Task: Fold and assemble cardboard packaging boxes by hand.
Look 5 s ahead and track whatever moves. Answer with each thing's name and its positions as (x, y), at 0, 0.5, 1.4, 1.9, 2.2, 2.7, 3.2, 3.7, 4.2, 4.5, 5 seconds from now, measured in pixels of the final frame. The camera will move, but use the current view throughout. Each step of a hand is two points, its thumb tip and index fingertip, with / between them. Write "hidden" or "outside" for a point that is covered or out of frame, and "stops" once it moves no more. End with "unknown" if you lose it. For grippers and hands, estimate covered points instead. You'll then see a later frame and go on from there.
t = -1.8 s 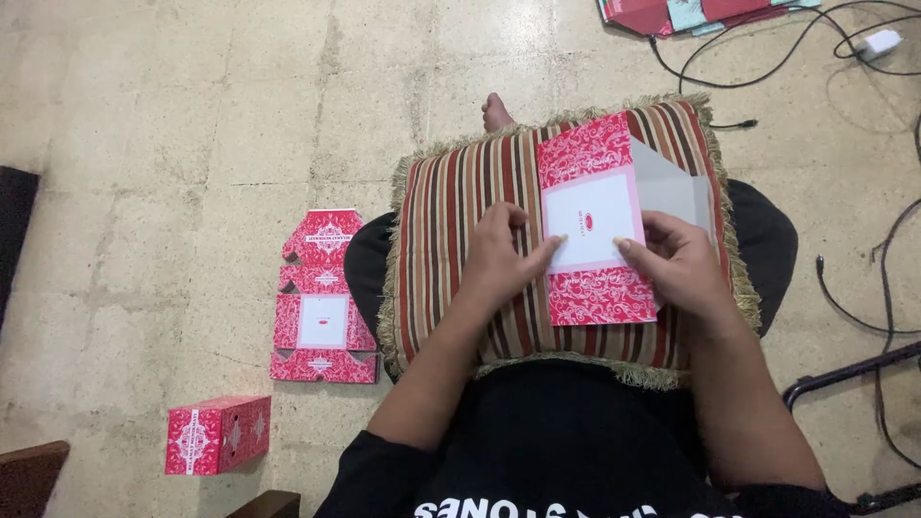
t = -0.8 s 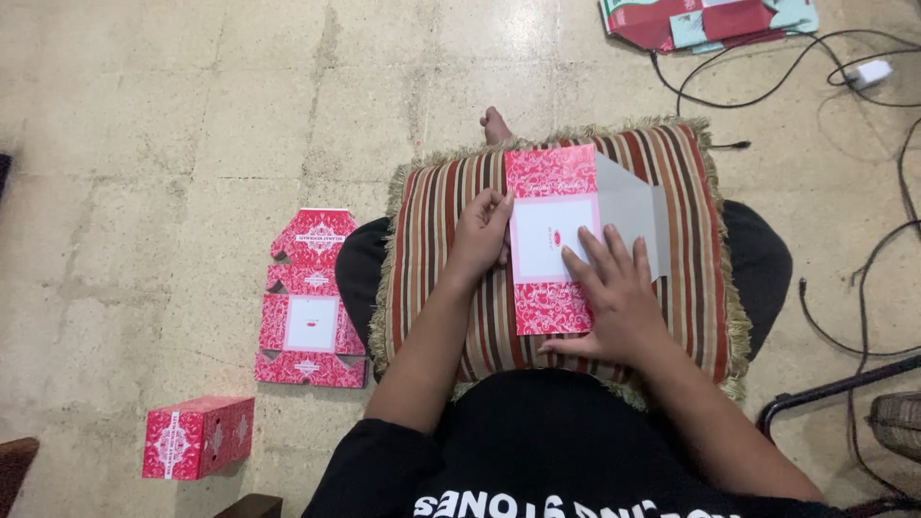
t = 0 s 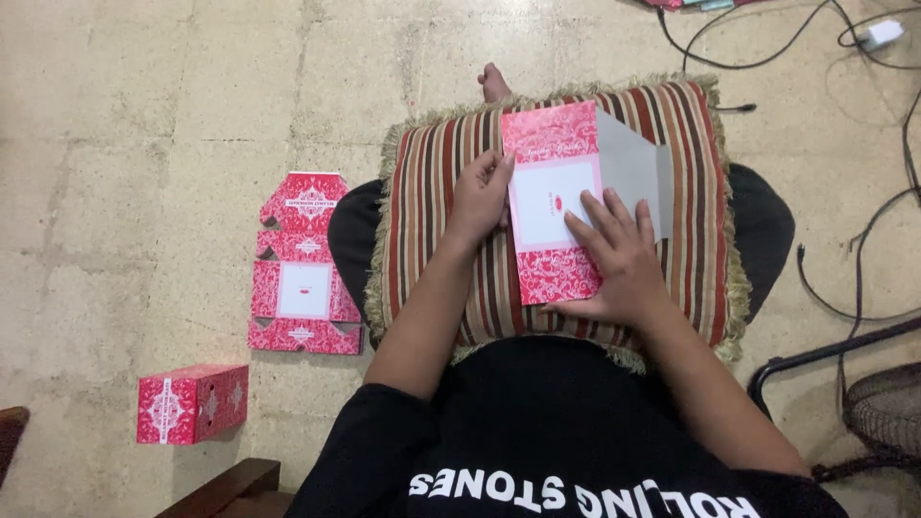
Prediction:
pink patterned cardboard box blank: (564, 203) (566, 212) (571, 200) (571, 200) (572, 199) (573, 197) (573, 193) (570, 189) (590, 193) (597, 191) (598, 200)
left hand: (510, 155)/(515, 179) (519, 184)/(516, 208) (532, 197)/(519, 222) (537, 214)/(520, 232) (536, 222)/(520, 238) (536, 238)/(520, 252) (545, 236)/(525, 249) (525, 202)/(526, 221) (582, 241)/(547, 188) (588, 239)/(551, 184) (522, 181)/(514, 188)
right hand: (547, 311)/(563, 215) (544, 314)/(563, 221) (543, 302)/(567, 214) (542, 300)/(568, 212) (541, 301)/(568, 212) (542, 299)/(569, 211) (540, 301)/(570, 209) (561, 262)/(569, 210) (560, 254)/(583, 197) (570, 245)/(599, 186) (550, 253)/(566, 200)

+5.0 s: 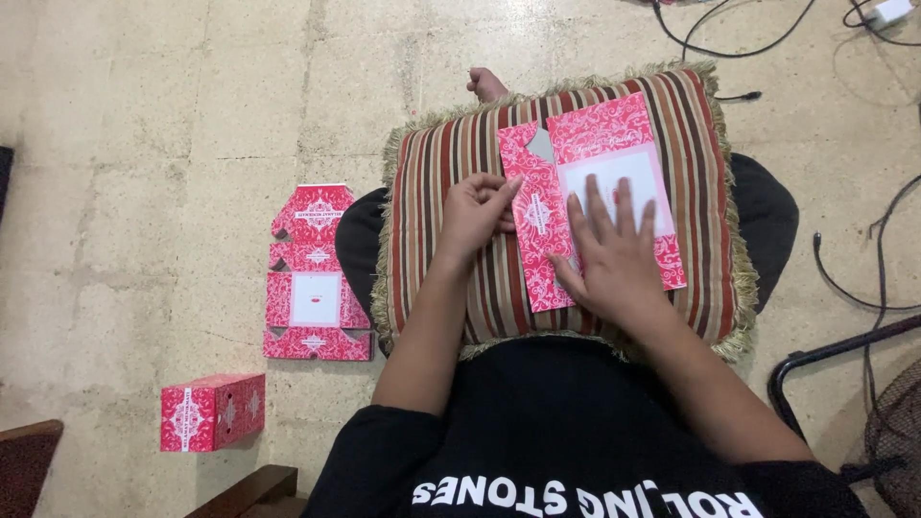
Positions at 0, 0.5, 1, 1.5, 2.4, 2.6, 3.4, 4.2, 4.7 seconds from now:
pink patterned cardboard box blank: (597, 197) (594, 199) (595, 203) (602, 201) (608, 198) (608, 196) (609, 197) (609, 195) (640, 191)
left hand: (516, 181)/(509, 187) (506, 176)/(511, 196) (512, 184)/(510, 202) (525, 197)/(521, 216) (533, 217)/(528, 231) (532, 218)/(524, 231) (540, 238)/(527, 254) (537, 238)/(522, 260) (561, 193)/(577, 205)
right hand: (547, 256)/(563, 198) (536, 274)/(541, 212) (537, 275)/(544, 213) (537, 269)/(550, 204) (541, 265)/(555, 201) (541, 264)/(555, 200) (546, 256)/(558, 198) (626, 225)/(648, 178) (640, 226)/(688, 184)

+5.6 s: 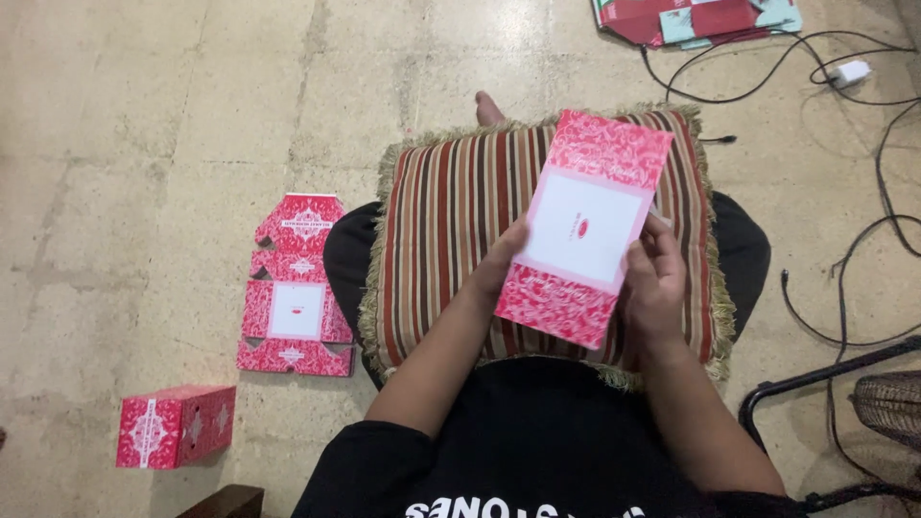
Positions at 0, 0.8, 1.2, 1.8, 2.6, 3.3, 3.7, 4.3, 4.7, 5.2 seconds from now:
pink patterned cardboard box blank: (584, 227) (587, 199) (587, 231) (579, 234) (574, 234) (560, 235) (576, 238) (574, 253) (567, 251) (571, 260)
left hand: (531, 227)/(569, 203) (535, 229)/(558, 208) (516, 229)/(490, 187) (488, 362)/(488, 263) (491, 275)/(483, 234) (479, 265)/(464, 281) (464, 251)/(452, 263) (475, 245)/(459, 237) (466, 215)/(451, 210) (473, 212)/(467, 212)
right hand: (639, 250)/(639, 212) (746, 263)/(617, 186) (604, 314)/(550, 221) (523, 322)/(523, 249) (519, 315)/(513, 271) (540, 313)/(556, 245) (654, 238)/(689, 217) (624, 290)/(630, 205) (546, 239)/(572, 205) (493, 291)/(461, 239)

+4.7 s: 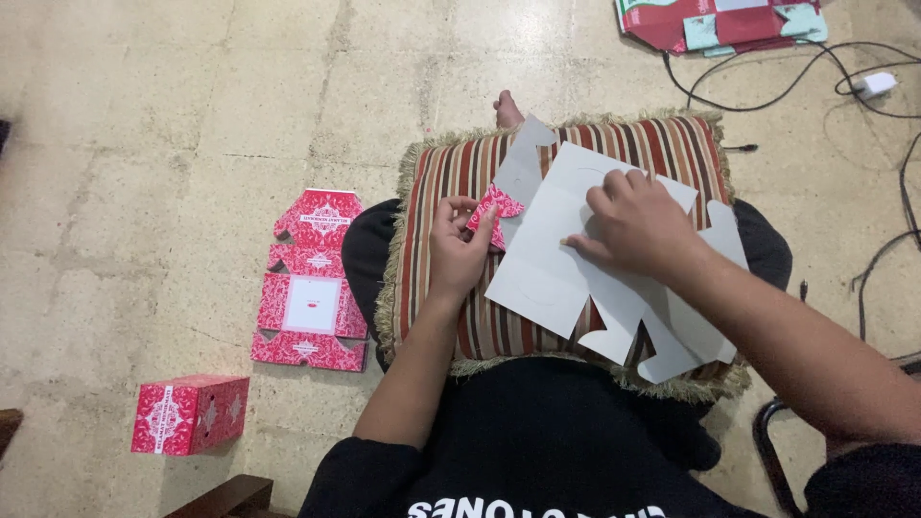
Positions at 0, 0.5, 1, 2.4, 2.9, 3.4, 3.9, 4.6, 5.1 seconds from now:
pink patterned cardboard box blank: (593, 250) (597, 260) (597, 264) (598, 261) (606, 246) (606, 238) (611, 229) (588, 186) (587, 188)
left hand: (494, 210)/(478, 206) (499, 209)/(493, 209) (485, 203)/(486, 224) (518, 239)/(511, 246) (522, 238)/(516, 243) (462, 207)/(478, 216) (498, 233)/(480, 192) (534, 248)/(507, 252) (535, 229)/(528, 251)
right hand: (572, 238)/(599, 205) (518, 288)/(488, 235) (512, 288)/(495, 228) (513, 281)/(509, 203) (523, 255)/(545, 195) (552, 286)/(535, 237) (595, 286)/(578, 249) (543, 261)/(573, 198) (521, 290)/(539, 213)

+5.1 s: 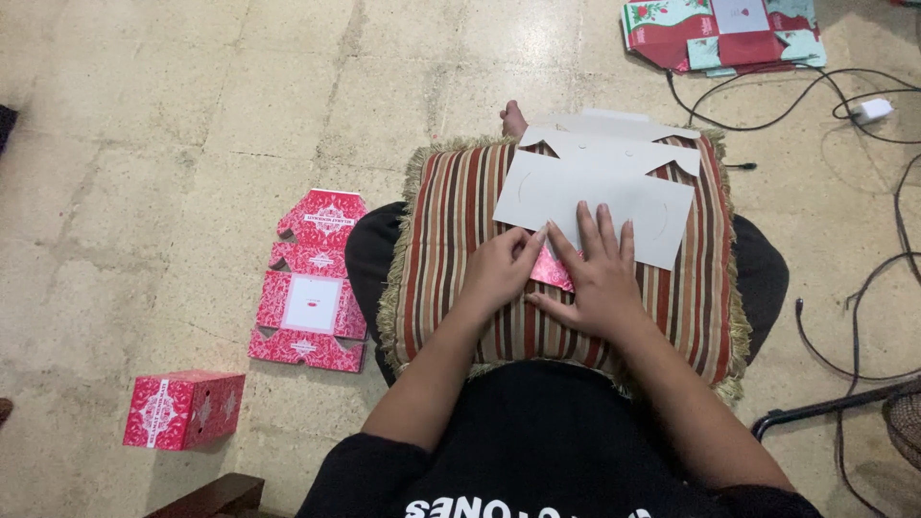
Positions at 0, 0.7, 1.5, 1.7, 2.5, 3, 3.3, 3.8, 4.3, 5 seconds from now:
pink patterned cardboard box blank: (594, 200) (587, 199) (581, 197) (577, 196) (577, 197) (580, 196) (588, 192) (602, 197) (591, 223) (586, 236)
left hand: (542, 238)/(535, 260) (532, 233)/(533, 249) (530, 230)/(528, 254) (525, 239)/(525, 265) (528, 247)/(520, 276) (534, 251)/(521, 279) (532, 253)/(519, 280) (524, 242)/(522, 258) (517, 230)/(494, 199) (579, 290)/(579, 240)
right hand: (526, 298)/(547, 223) (538, 313)/(571, 234) (542, 286)/(551, 267) (544, 285)/(554, 265) (545, 286)/(552, 265) (545, 284)/(556, 265) (547, 282)/(557, 261) (544, 298)/(554, 262) (566, 329)/(579, 305) (646, 315)/(642, 251)

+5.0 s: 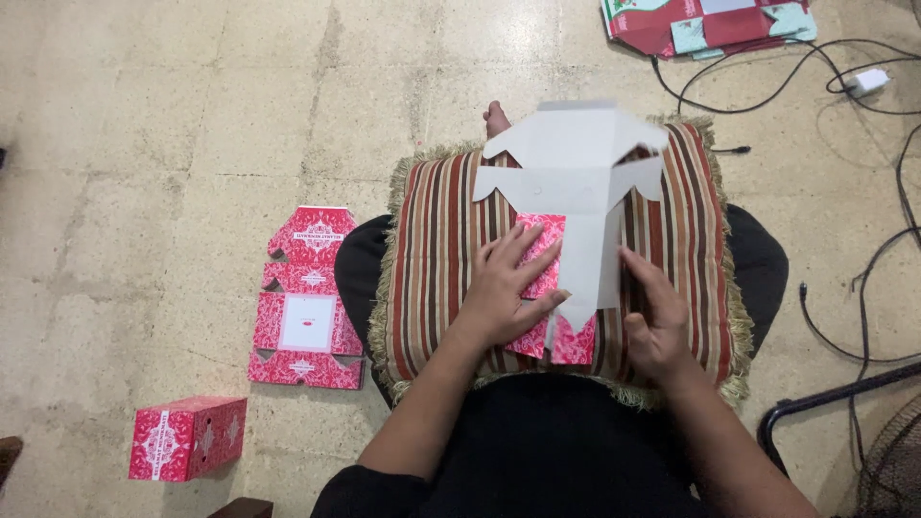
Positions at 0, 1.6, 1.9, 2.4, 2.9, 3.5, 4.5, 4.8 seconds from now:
pink patterned cardboard box blank: (567, 242) (556, 249) (554, 250) (556, 249) (575, 257) stops
left hand: (564, 298)/(562, 246) (554, 270)/(556, 249) (551, 269)/(554, 235) (549, 269)/(553, 227) (570, 280)/(571, 236) (538, 219)/(535, 225) (541, 230)/(535, 256) (540, 232)/(535, 256)

